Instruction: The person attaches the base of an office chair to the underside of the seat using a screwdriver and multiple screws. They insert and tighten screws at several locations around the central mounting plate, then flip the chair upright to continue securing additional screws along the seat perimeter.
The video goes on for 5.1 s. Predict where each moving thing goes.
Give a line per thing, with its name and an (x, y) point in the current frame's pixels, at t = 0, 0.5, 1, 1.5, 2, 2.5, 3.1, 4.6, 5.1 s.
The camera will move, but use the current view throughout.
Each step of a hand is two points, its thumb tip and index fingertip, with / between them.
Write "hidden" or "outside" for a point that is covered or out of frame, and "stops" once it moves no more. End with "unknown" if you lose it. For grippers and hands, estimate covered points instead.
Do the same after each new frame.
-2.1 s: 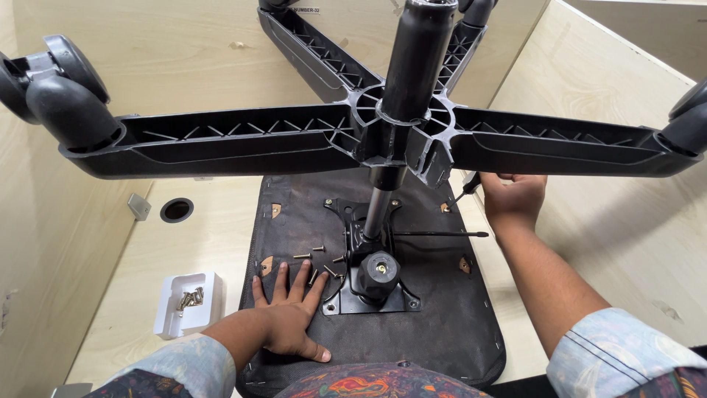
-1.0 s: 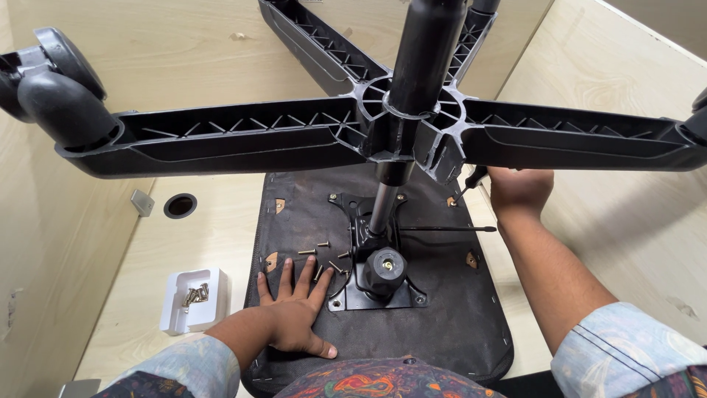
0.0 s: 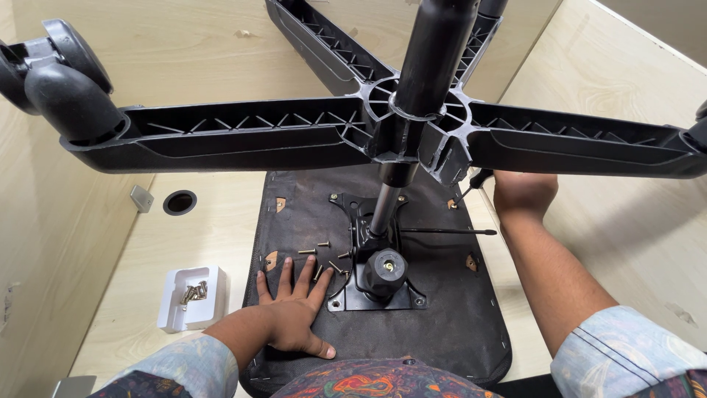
right hand: (498, 149)/(508, 149) (496, 152)/(506, 160) (492, 152)/(500, 159) (498, 153)/(506, 163) (493, 154)/(497, 167) (489, 159)/(499, 172) (494, 158)/(495, 180) (506, 150)/(516, 148) (505, 145)/(511, 142)

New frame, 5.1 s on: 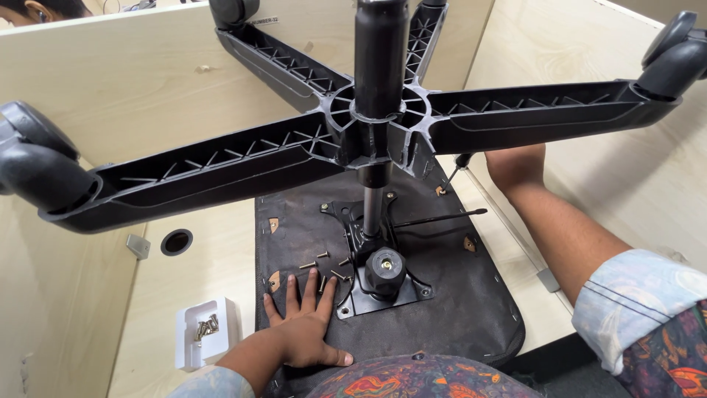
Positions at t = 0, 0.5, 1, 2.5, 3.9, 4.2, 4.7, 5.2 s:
right hand: (480, 128)/(485, 125) (471, 134)/(477, 132) (467, 135)/(477, 128) (471, 153)/(478, 151) (470, 145)/(480, 162) (477, 142)/(478, 160) (476, 143)/(476, 156) (465, 140)/(481, 139)

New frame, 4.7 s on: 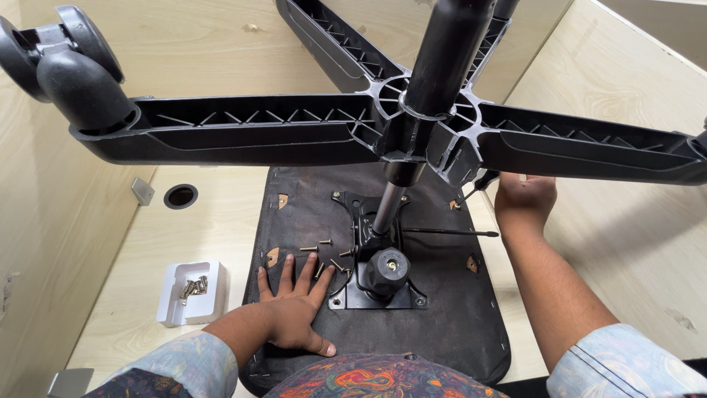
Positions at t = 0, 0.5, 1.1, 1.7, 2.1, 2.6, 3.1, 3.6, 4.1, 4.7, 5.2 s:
black-handled screwdriver: (483, 182) (483, 182) (486, 182) (517, 196) (476, 185) (463, 202) stops
right hand: (508, 160)/(504, 174) (498, 154)/(513, 156) (500, 163)/(503, 179) (572, 166)/(583, 157) (463, 201)/(475, 194) (455, 213)/(464, 208) (455, 210)/(469, 210) (455, 207)/(472, 209) (455, 209)/(465, 206) stops

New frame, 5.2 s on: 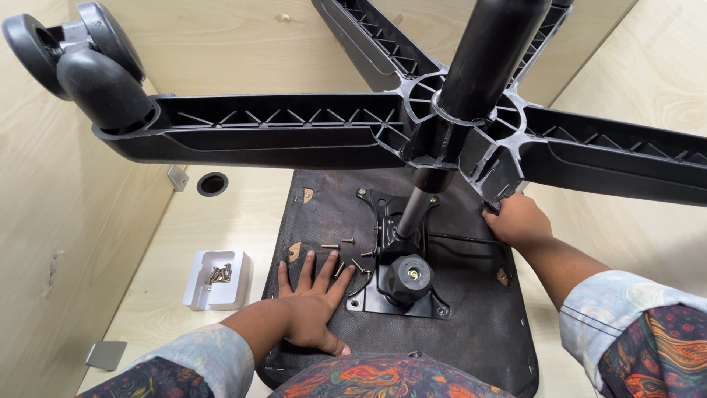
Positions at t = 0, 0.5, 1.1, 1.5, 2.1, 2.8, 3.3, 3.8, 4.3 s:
black-handled screwdriver: (494, 207) (502, 208) (444, 267) (405, 280) (406, 287) (359, 264) (264, 180) (285, 171) (281, 169)
silver screw: hidden hidden (417, 258) (379, 275) (329, 264) (331, 267) stops
right hand: (485, 214)/(497, 210) (491, 205)/(504, 195) (419, 266)/(430, 255) (382, 283)/(389, 270) (410, 309)/(394, 270) (365, 287)/(383, 262) (372, 330)/(380, 251) (385, 298)/(377, 273) (372, 235)/(376, 223)

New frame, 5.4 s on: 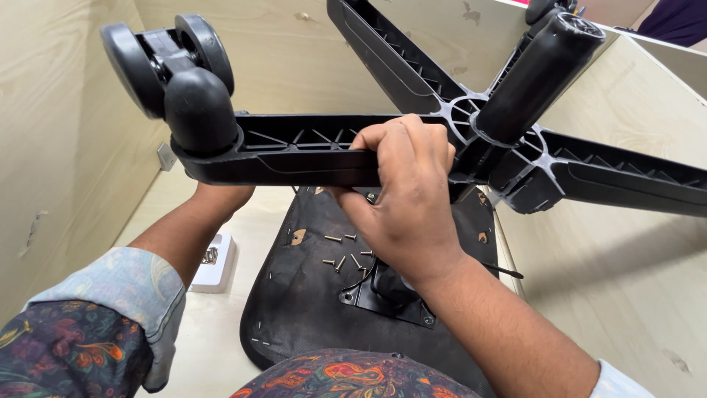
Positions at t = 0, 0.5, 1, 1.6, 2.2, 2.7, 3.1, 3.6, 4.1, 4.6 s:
black-handled screwdriver: hidden (272, 139) (274, 151) (277, 165) (289, 166) (325, 183) (348, 194) (363, 176) (367, 172) (354, 151)
left hand: (266, 150)/(262, 136) (279, 150)/(274, 128) (278, 149)/(276, 132) (283, 165)/(277, 143) (294, 166)/(288, 143) (331, 197)/(322, 167) (308, 178)/(295, 174) (302, 253)/(278, 257) (299, 267)/(274, 272) (297, 272)/(270, 273)
right hand: (331, 180)/(358, 152) (336, 193)/(357, 174) (350, 207)/(388, 186) (359, 213)/(397, 187) (338, 155)/(334, 96) (325, 213)/(332, 161) (335, 208)/(344, 178) (351, 189)/(364, 161) (356, 184)/(369, 153) (342, 162)/(351, 124)

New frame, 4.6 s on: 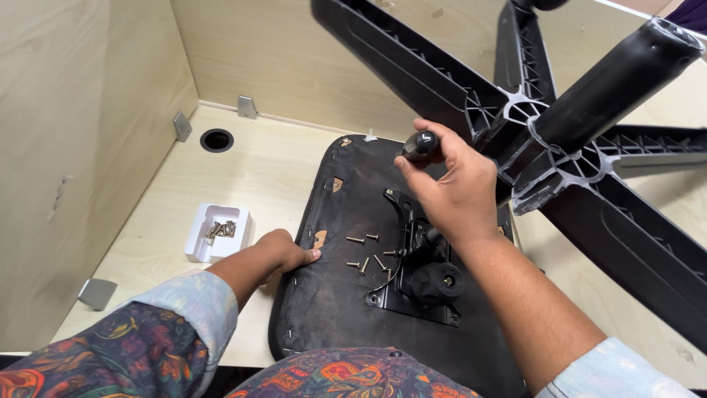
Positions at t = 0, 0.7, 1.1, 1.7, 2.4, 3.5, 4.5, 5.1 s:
black-handled screwdriver: (415, 149) (364, 145) (350, 153) (350, 148) (347, 146) (344, 146) (337, 147) (335, 147)
left hand: (321, 255)/(290, 253) (319, 261)/(289, 248) (315, 264)/(293, 208) (315, 266)/(293, 208) (316, 265)/(293, 208) (316, 263)/(295, 208) (314, 267)/(292, 208) (310, 270)/(291, 210)
right hand: (400, 160)/(415, 120) (366, 139)/(390, 105) (350, 148)/(366, 118) (348, 141)/(366, 117) (347, 121)/(365, 116) (342, 129)/(358, 122) (350, 120)/(349, 103) (344, 126)/(348, 109)

